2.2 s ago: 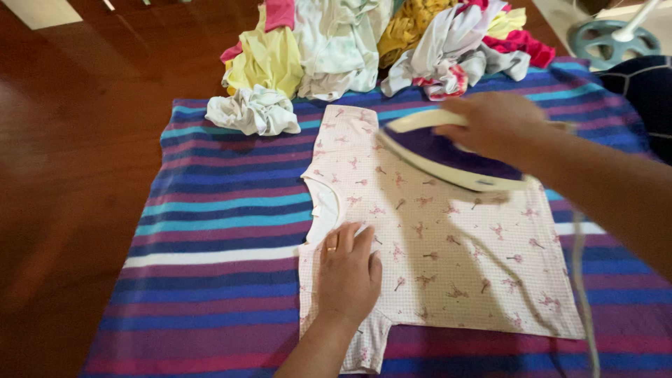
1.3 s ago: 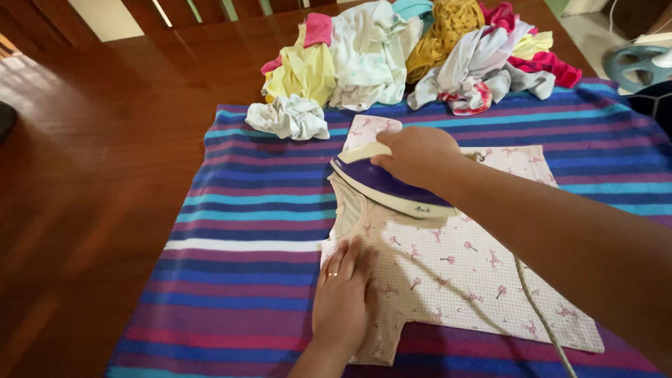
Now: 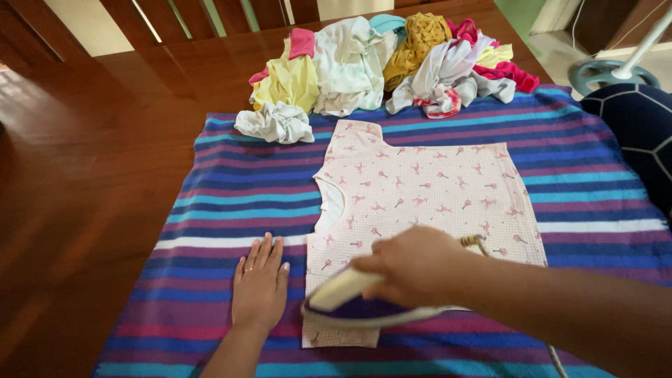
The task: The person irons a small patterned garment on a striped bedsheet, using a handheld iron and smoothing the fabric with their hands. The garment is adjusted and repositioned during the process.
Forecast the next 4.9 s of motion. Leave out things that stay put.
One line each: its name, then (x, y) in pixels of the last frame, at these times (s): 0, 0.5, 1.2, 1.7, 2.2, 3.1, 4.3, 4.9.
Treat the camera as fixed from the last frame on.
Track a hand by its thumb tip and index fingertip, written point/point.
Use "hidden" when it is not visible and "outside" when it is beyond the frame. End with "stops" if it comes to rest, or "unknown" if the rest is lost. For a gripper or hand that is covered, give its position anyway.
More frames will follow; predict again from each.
purple and cream clothes iron: (380, 297) (410, 265) (468, 275) (517, 214) (508, 273) (404, 175) (446, 205) (468, 252)
left hand: (285, 265)/(277, 238) (285, 267)/(278, 241) (347, 262)/(330, 226) (385, 269)/(377, 236) (381, 269)/(373, 237) (377, 268)/(372, 232) (378, 271)/(372, 238) (357, 277)/(344, 239)
right hand: (367, 300)/(353, 268) (387, 257)/(386, 232) (448, 262)/(440, 228) (507, 180)/(523, 174) (503, 243)/(516, 221) (383, 159)/(386, 141) (434, 192)/(432, 171) (459, 242)/(451, 214)

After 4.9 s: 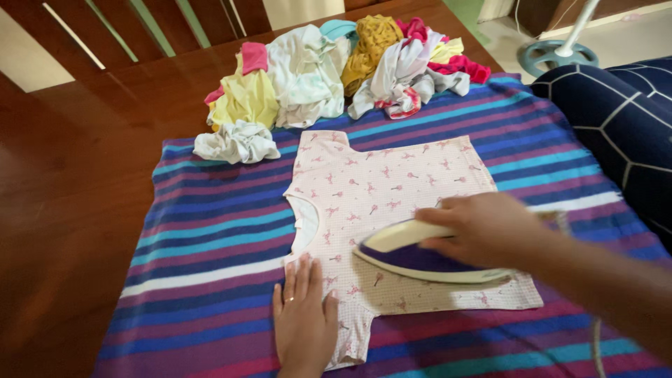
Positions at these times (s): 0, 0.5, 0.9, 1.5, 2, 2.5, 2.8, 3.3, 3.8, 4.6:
purple and cream clothes iron: (436, 254) (474, 250) (463, 242) (453, 254) (488, 240) (444, 241) (518, 253) (501, 268) (381, 278) (390, 308)
left hand: (332, 295)/(314, 257) (331, 296)/(313, 257) (334, 294)/(314, 260) (336, 296)/(317, 259) (336, 299)/(318, 261) (341, 297)/(340, 290) (341, 301)/(338, 293) (340, 295)/(325, 260) (284, 311)/(268, 281) (289, 274)/(276, 272)
right hand: (426, 245)/(415, 218) (461, 237)/(456, 206) (453, 230)/(445, 202) (439, 246)/(431, 219) (482, 236)/(472, 210) (431, 238)/(438, 219) (507, 246)/(512, 223) (497, 269)/(486, 239) (365, 282)/(368, 256) (386, 334)/(384, 304)

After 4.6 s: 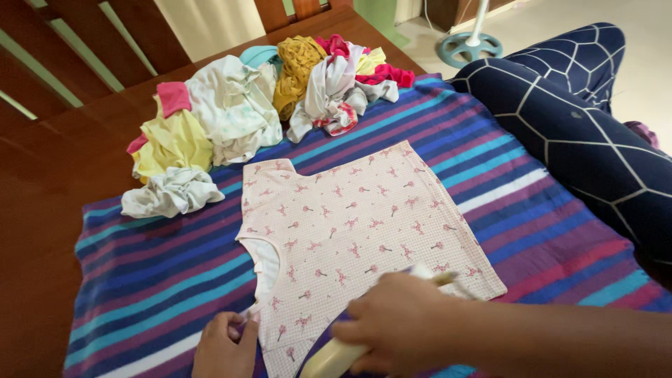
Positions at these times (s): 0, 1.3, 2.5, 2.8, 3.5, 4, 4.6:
purple and cream clothes iron: (362, 341) (478, 267) (328, 310) (340, 309) (451, 227) (426, 182) (435, 206)
left hand: (254, 323)/(239, 325) (351, 312)/(330, 272) (217, 331)/(205, 308) (239, 318)/(220, 294) (363, 284)/(345, 249) (361, 284)/(343, 247) (355, 282)/(337, 252)
right hand: (363, 372)/(355, 338) (454, 246)/(464, 223) (313, 321)/(316, 290) (323, 322)/(320, 289) (440, 214)/(441, 192) (406, 157)/(419, 146) (422, 184)/(436, 171)

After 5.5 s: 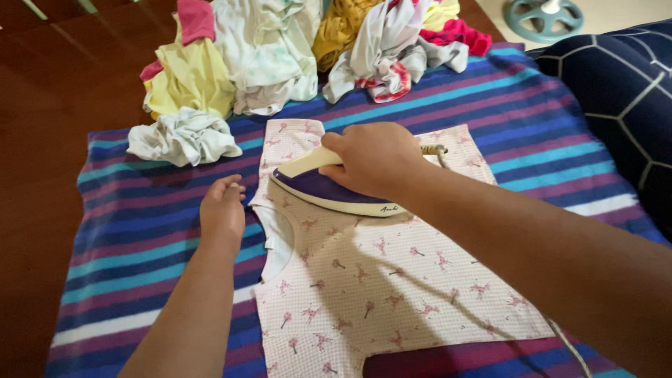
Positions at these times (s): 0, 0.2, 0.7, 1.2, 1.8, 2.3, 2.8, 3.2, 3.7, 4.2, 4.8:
purple and cream clothes iron: (346, 185) (371, 179) (418, 168) (325, 152) (338, 179) (437, 157) (454, 216) (545, 248) (470, 280) (582, 292) (517, 315)
left hand: (236, 186)/(242, 179) (238, 184)/(242, 188) (268, 143)/(256, 153) (265, 159)/(259, 173) (246, 175)/(252, 176) (248, 189)/(246, 192) (364, 320)/(348, 275) (377, 328)/(354, 285) (337, 313)/(313, 283) (352, 328)/(315, 292) (373, 343)/(326, 298)
right hand: (323, 173)/(335, 152) (351, 165)/(360, 144) (402, 153)/(405, 129) (297, 132)/(315, 113) (322, 172)/(319, 145) (417, 143)/(422, 120) (440, 207)/(442, 183) (526, 229)/(528, 204) (454, 276)/(459, 247) (566, 283)/(560, 250) (505, 306)/(506, 274)

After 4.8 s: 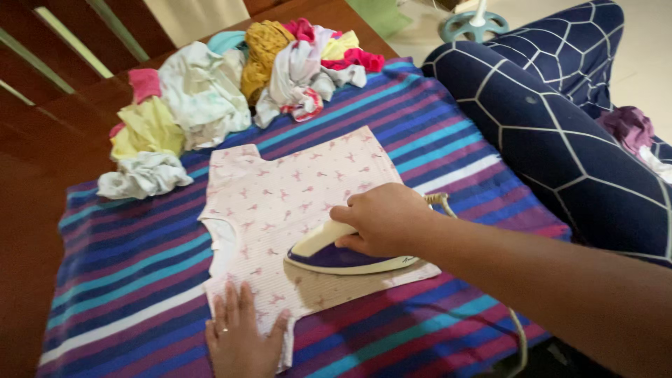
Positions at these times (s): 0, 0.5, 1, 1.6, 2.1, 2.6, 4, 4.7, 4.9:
purple and cream clothes iron: (355, 250) (296, 280) (255, 322) (344, 293) (335, 268) (272, 277) (367, 189) (260, 264) (231, 275)
left hand: (287, 314)/(242, 282) (204, 341)/(179, 315) (147, 322)/(134, 304) (252, 310)/(236, 278) (257, 324)/(233, 290) (195, 303)/(173, 284) (295, 278)/(273, 244) (195, 312)/(179, 285) (156, 313)/(154, 291)
right hand: (340, 243)/(346, 222) (281, 282)/(284, 256) (239, 327)/(239, 302) (331, 295)/(324, 266) (318, 265)/(317, 237) (249, 277)/(261, 253) (349, 173)/(357, 153) (245, 264)/(250, 240) (212, 282)/(219, 255)

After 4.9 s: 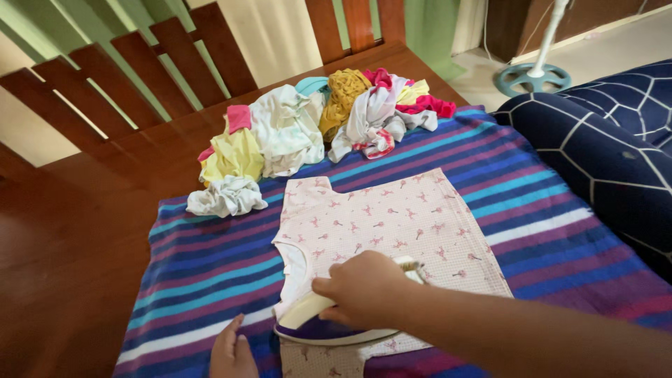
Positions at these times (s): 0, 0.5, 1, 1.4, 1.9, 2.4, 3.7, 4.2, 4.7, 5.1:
purple and cream clothes iron: (341, 317) (440, 290) (464, 227) (477, 284) (465, 244) (415, 278) (503, 265) (424, 238) (476, 207) (427, 224)
left hand: (240, 338)/(239, 315) (338, 310)/(317, 282) (361, 317)/(340, 279) (360, 316)/(339, 279) (367, 321)/(347, 282) (309, 313)/(297, 283) (376, 316)/(364, 278) (375, 317)/(365, 279) (363, 297)/(355, 275) (330, 244)/(323, 219)
right hand: (325, 322)/(329, 295) (416, 280)/(416, 250) (443, 199)/(459, 190) (464, 259)/(479, 246) (448, 230)/(451, 211) (403, 276)/(400, 254) (486, 241)/(503, 231) (408, 224)/(420, 208) (459, 189)/(471, 175) (419, 219)/(420, 198)

